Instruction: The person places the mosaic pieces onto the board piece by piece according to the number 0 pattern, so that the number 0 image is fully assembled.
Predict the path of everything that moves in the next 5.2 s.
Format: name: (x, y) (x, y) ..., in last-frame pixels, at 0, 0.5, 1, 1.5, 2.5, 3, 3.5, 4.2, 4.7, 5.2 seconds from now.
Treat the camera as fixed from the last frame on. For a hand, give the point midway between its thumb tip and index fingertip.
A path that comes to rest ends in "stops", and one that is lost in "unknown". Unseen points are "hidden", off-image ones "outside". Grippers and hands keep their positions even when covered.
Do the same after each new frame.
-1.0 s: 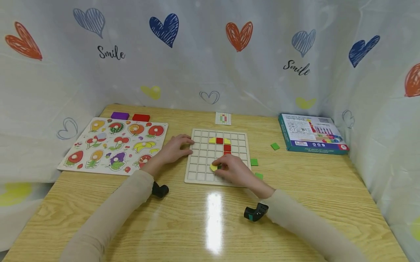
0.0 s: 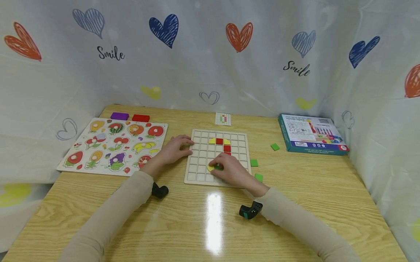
green square mosaic tile: (259, 178) (259, 178) (259, 178) (260, 177) (262, 176) (246, 152) (220, 148) (212, 147) stops
right hand: (208, 169) (219, 166) (257, 168) (259, 177) (259, 175) (244, 152) (219, 147) (211, 147) stops

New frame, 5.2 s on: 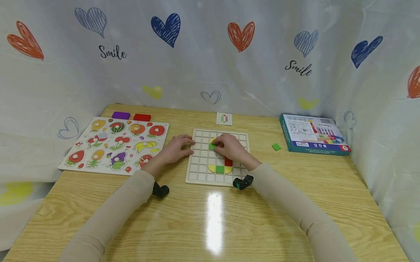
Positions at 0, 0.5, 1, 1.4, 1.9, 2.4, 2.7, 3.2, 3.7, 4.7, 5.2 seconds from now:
green square mosaic tile: (276, 147) (276, 147) (276, 147) (276, 147) (277, 147) (272, 147) (269, 148) (269, 149) (268, 148) (216, 154) (212, 154)
right hand: (211, 147) (230, 147) (270, 153) (282, 154) (278, 148) (271, 148) (269, 148) (270, 148) (267, 148) (215, 153) (211, 154)

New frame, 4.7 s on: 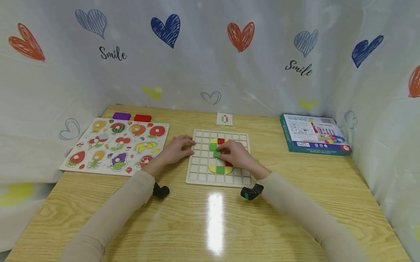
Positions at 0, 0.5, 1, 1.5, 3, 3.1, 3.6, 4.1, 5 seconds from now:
green square mosaic tile: (257, 162) (257, 162) (257, 162) hidden (259, 165) (262, 165) (263, 165) (245, 156) (212, 162)
right hand: (216, 154) (211, 154) (212, 153) (242, 153) (259, 166) (262, 166) (262, 165) (244, 155) (211, 162)

